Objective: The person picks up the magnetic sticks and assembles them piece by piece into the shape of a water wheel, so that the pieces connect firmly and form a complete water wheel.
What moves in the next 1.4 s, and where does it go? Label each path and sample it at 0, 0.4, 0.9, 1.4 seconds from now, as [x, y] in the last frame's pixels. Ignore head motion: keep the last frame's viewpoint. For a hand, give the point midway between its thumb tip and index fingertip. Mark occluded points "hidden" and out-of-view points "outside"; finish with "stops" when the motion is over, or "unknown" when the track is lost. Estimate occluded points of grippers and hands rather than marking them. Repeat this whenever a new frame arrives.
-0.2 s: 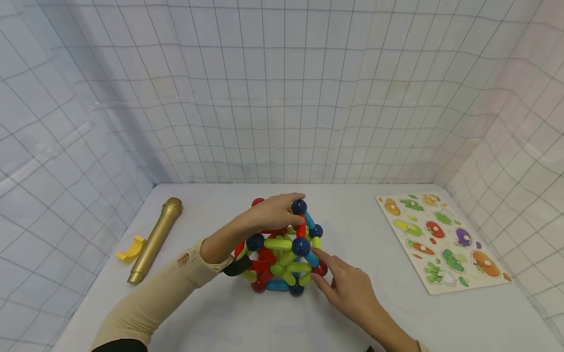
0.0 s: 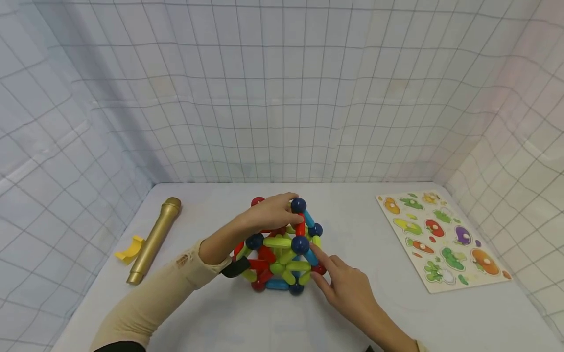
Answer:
left hand: [293, 209] [285, 200] [239, 206] unknown
right hand: [301, 261] [300, 259] [301, 226] [298, 221]

